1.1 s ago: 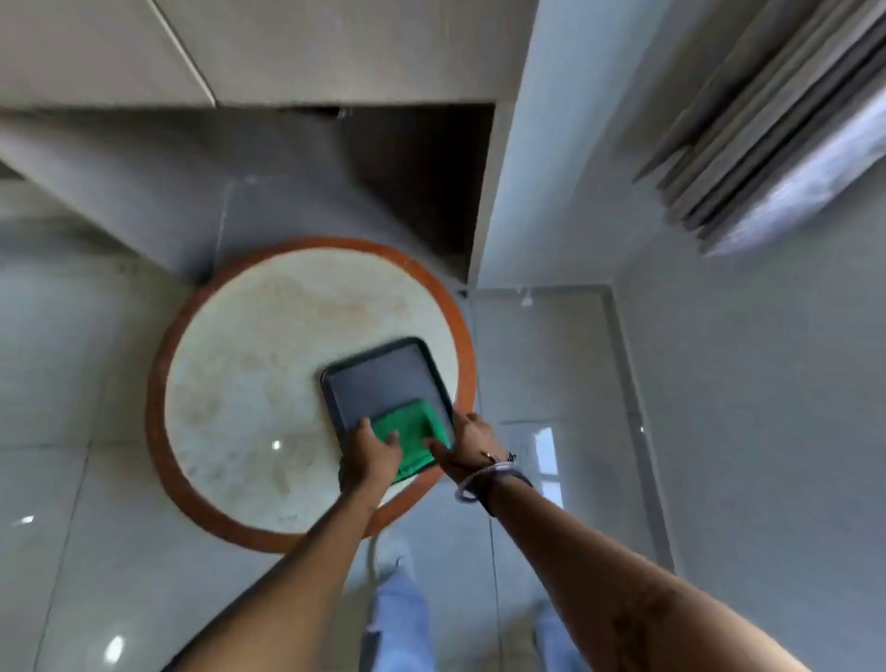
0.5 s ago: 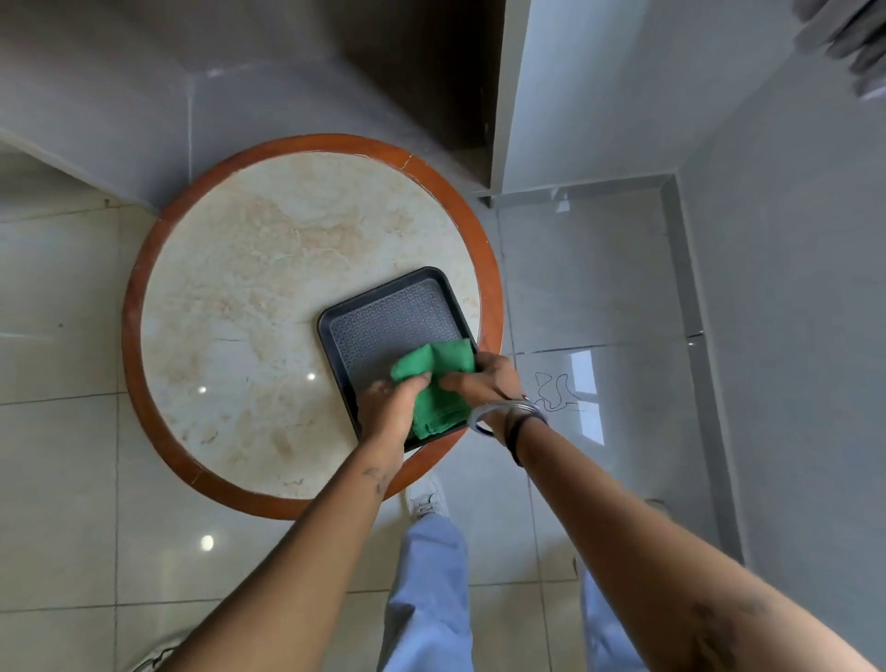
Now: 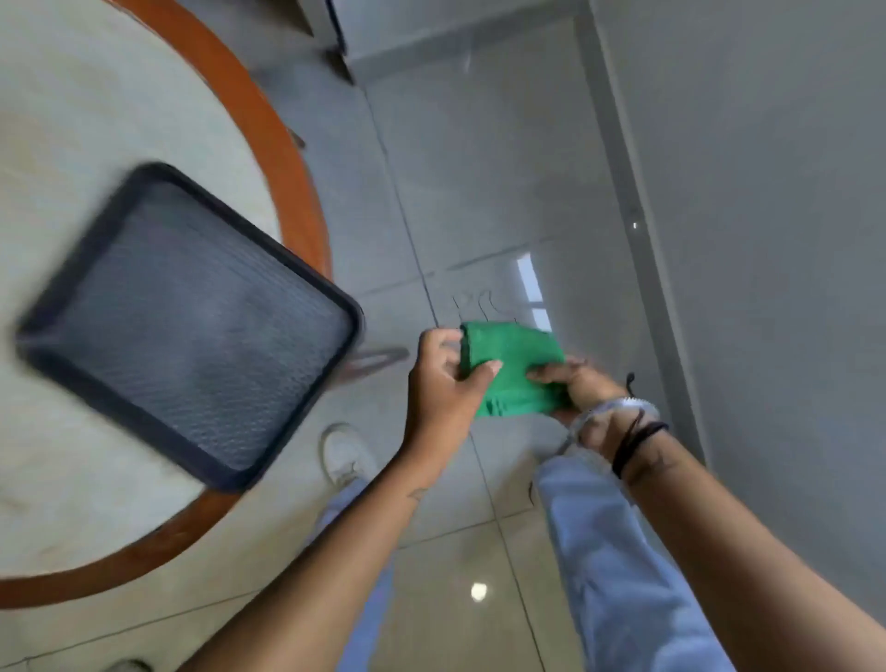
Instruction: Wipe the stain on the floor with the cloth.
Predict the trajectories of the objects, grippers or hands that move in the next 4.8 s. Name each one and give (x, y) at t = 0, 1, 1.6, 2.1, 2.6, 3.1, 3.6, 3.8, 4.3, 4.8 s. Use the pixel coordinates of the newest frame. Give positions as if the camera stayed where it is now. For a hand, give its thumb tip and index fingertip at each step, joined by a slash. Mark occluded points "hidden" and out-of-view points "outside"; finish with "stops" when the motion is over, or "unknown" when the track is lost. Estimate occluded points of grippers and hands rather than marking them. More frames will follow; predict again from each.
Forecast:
green folded cloth: (511, 369) (495, 320) (490, 303) (479, 336) (474, 330) (471, 334) (461, 312) (509, 321) (545, 320) (523, 342)
left hand: (497, 366)/(467, 341) (450, 369)/(419, 312) (451, 369)/(423, 309) (446, 370)/(422, 308) (441, 372)/(419, 310) (443, 372)/(416, 309) (443, 371)/(416, 309) (443, 373)/(416, 310) (443, 374)/(415, 310) (427, 373)/(415, 309)
right hand: (530, 381)/(523, 363) (473, 357)/(493, 325) (466, 347)/(487, 316) (471, 373)/(478, 337) (484, 370)/(483, 341) (470, 372)/(466, 339) (467, 354)/(464, 323) (501, 342)/(506, 312) (527, 349)/(537, 319) (517, 370)/(523, 340)

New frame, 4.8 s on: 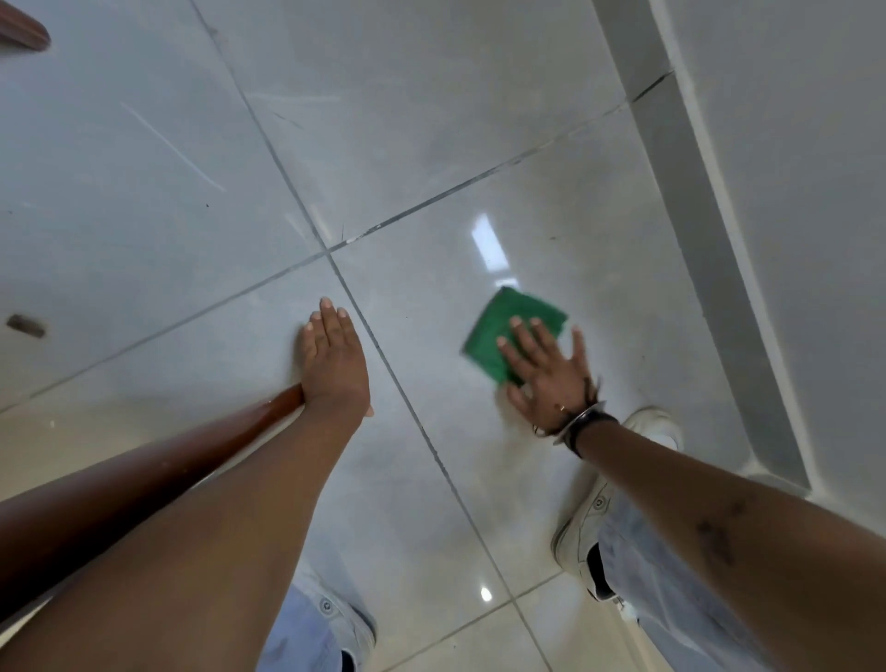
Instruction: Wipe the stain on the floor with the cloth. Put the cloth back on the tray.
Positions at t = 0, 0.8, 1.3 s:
green folded cloth: (514, 334) (526, 406) hidden
left hand: (370, 410)/(331, 311) (481, 501)/(458, 500) unknown
right hand: (510, 378)/(513, 330) (612, 441)/(547, 359) unknown

